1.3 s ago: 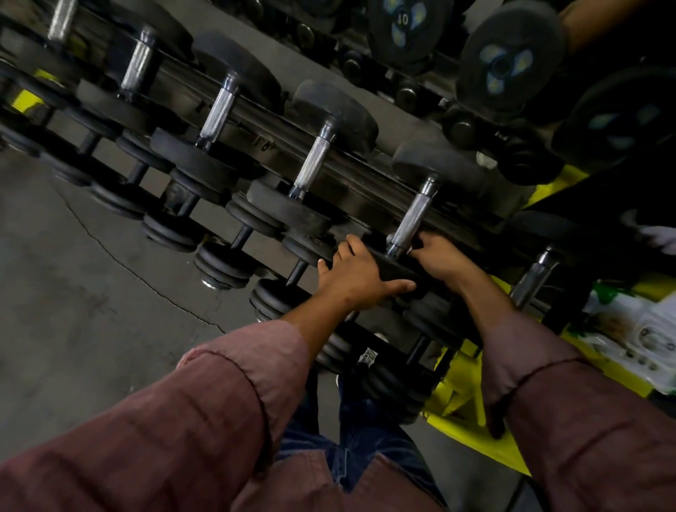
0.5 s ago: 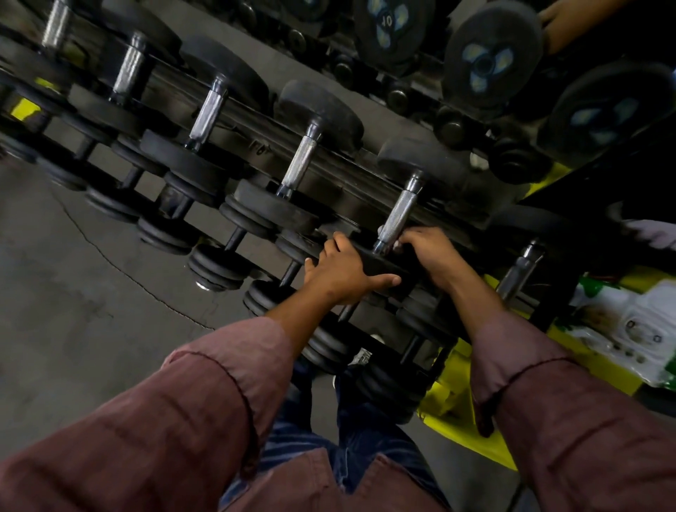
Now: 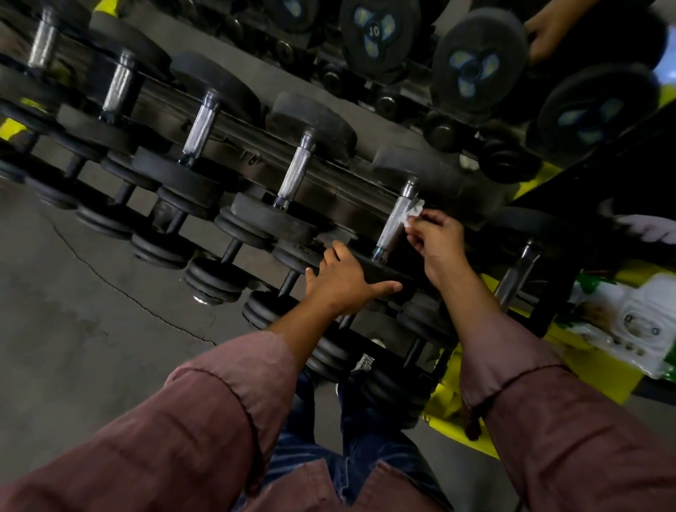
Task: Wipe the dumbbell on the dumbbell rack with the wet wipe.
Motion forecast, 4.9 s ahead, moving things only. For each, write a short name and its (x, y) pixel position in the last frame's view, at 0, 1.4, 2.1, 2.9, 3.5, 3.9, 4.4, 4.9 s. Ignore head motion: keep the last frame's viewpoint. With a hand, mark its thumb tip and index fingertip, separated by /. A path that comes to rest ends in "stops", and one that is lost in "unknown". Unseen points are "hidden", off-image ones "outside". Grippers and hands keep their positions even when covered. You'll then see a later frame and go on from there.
crumpled white wet wipe: (413, 212) (377, 248) (373, 231) (391, 249) (360, 224) (300, 197) (263, 195) (267, 195)
left hand: (400, 284)/(335, 237) (395, 285)/(335, 238) (396, 284)/(335, 238) (396, 284)/(335, 237) (311, 229)/(278, 189) (287, 226)/(237, 182) (281, 228)/(238, 181) (278, 230)/(241, 183)
right hand: (407, 222)/(411, 213) (390, 252)/(390, 264) (387, 241)/(378, 234) (387, 248)/(396, 266) (359, 220)/(368, 229) (306, 199)/(310, 194) (278, 199)/(269, 195) (274, 197)/(267, 191)

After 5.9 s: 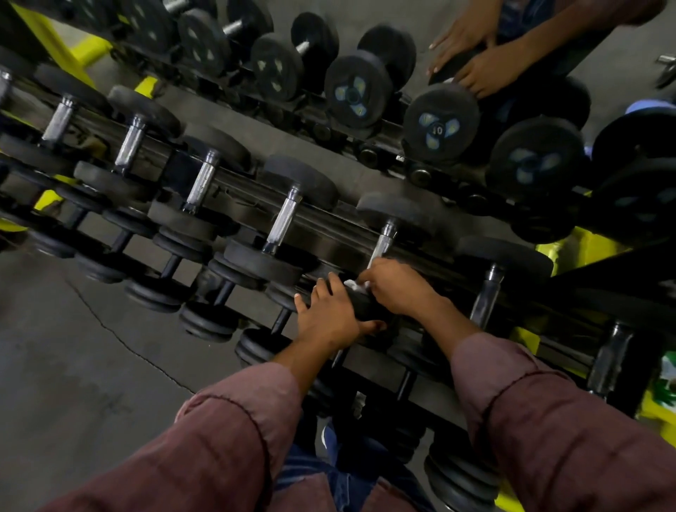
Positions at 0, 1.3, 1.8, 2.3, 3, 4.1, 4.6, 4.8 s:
crumpled white wet wipe: (355, 285) (370, 248) (384, 237) (387, 247) (389, 250) (384, 269) (350, 279) (346, 278)
right hand: (368, 288)/(358, 285) (388, 262)/(383, 242) (384, 247)/(393, 237) (384, 264)/(377, 256) (380, 265)/(378, 246) (377, 280)/(370, 284) (366, 279)/(362, 279) (361, 279)/(357, 275)

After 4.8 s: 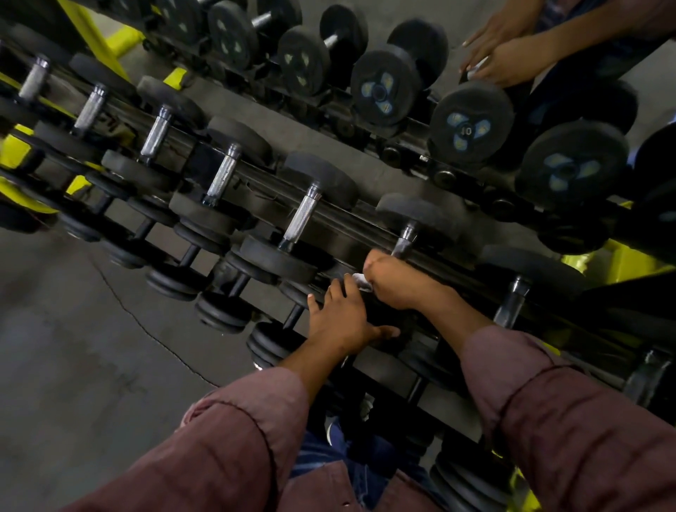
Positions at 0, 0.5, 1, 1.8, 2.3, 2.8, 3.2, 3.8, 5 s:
crumpled white wet wipe: (361, 281) (368, 279) (400, 242) (398, 287) (380, 286) (398, 295) (391, 252) hidden (271, 228)
left hand: (398, 329)/(349, 271) (399, 329)/(346, 271) (400, 329)/(346, 269) (399, 329)/(346, 271) (397, 329)/(345, 271) (400, 330)/(346, 270) (399, 328)/(346, 270) (397, 328)/(345, 270) (285, 265)/(248, 226)
right hand: (376, 283)/(373, 278) (374, 278)/(380, 274) (413, 257)/(408, 235) (393, 286)/(389, 303) (386, 293)/(396, 302) (397, 303)/(392, 290) (399, 278)/(403, 254) (395, 302)/(397, 302) (276, 236)/(273, 238)

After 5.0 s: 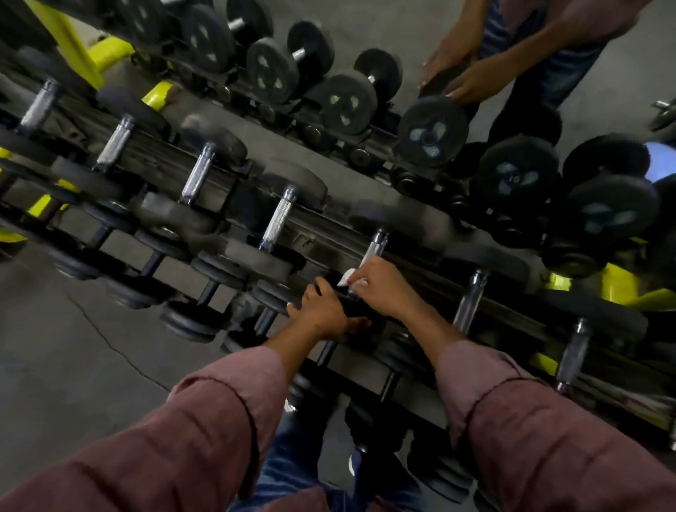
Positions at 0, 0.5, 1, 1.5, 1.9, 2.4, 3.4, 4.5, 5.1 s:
crumpled white wet wipe: (348, 278) (347, 273) (346, 279) (359, 256) (362, 251) (369, 237) (373, 257) (373, 284) (354, 263)
right hand: (355, 287)/(349, 287) (350, 281)/(353, 275) (360, 290)/(356, 283) (368, 280)/(361, 262) (374, 270)/(364, 253) (380, 263)/(374, 239) (382, 258)/(380, 257) (365, 271)/(367, 280) (369, 288)/(364, 266)

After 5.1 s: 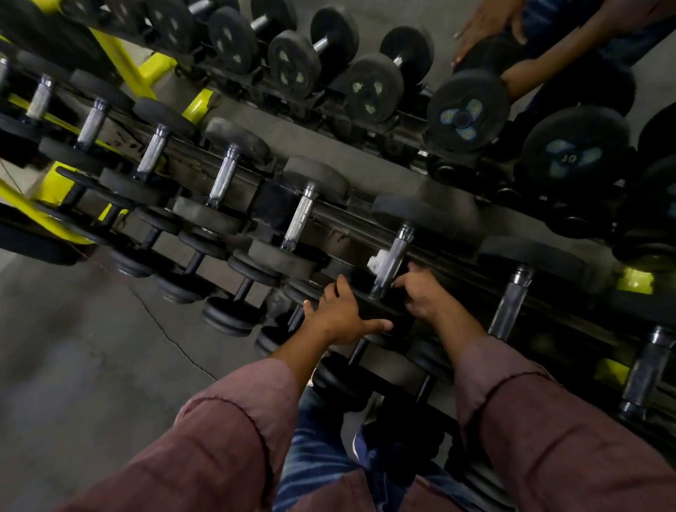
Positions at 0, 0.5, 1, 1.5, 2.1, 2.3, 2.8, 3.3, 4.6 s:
crumpled white wet wipe: (378, 262) (379, 263) (380, 294) (386, 295) (393, 296) (408, 273) (401, 241) (387, 229) (410, 266)
right hand: (394, 289)/(389, 265) (396, 276)/(379, 264) (382, 295)/(393, 309) (374, 289)/(372, 284) (400, 302)/(393, 309) (403, 275)/(399, 267) (409, 252)/(406, 238) (392, 250)/(392, 245) (408, 265)/(401, 267)

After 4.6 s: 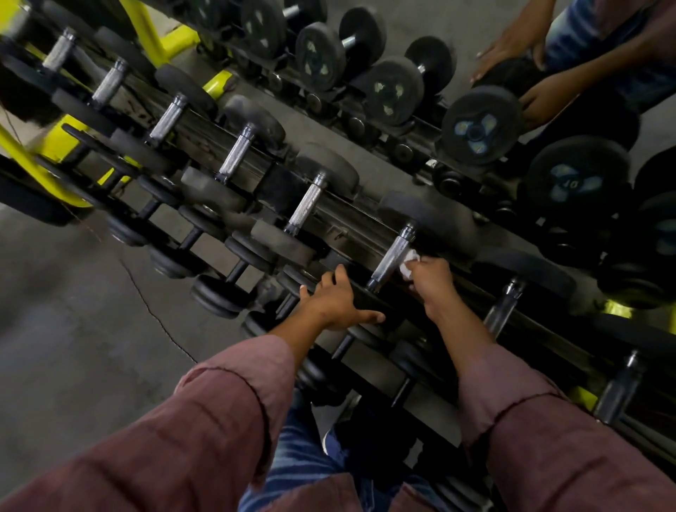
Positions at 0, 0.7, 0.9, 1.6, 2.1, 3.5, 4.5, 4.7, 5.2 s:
crumpled white wet wipe: (409, 265) (381, 245) (361, 233) (292, 211) (278, 209) (304, 182) (318, 188) (303, 213) (301, 218)
left hand: (383, 316)/(338, 261) (357, 294)/(326, 249) (322, 265)/(292, 222) (290, 250)/(261, 210) (290, 248)/(262, 209) stops
right hand: (407, 264)/(400, 265) (379, 248)/(373, 254) (361, 236)/(358, 245) (295, 219)/(291, 209) (278, 210)/(276, 209) (309, 197)/(306, 180) (311, 201)/(310, 194) (304, 228)/(292, 220) (301, 233)/(288, 224)

